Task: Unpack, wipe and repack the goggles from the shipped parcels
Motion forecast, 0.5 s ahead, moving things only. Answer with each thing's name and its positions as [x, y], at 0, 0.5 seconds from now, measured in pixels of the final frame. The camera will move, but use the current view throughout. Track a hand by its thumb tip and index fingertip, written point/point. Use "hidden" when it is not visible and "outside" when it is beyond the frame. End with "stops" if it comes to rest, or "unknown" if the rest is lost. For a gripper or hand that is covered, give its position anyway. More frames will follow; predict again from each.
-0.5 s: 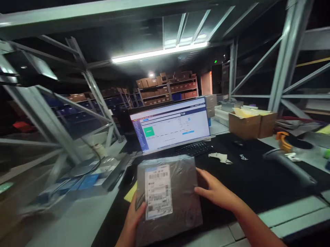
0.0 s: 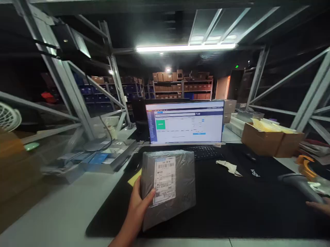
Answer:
gray handheld barcode scanner: [288, 184] [250, 173]
left hand: [152, 184]/[145, 173] [155, 191]/[144, 180]

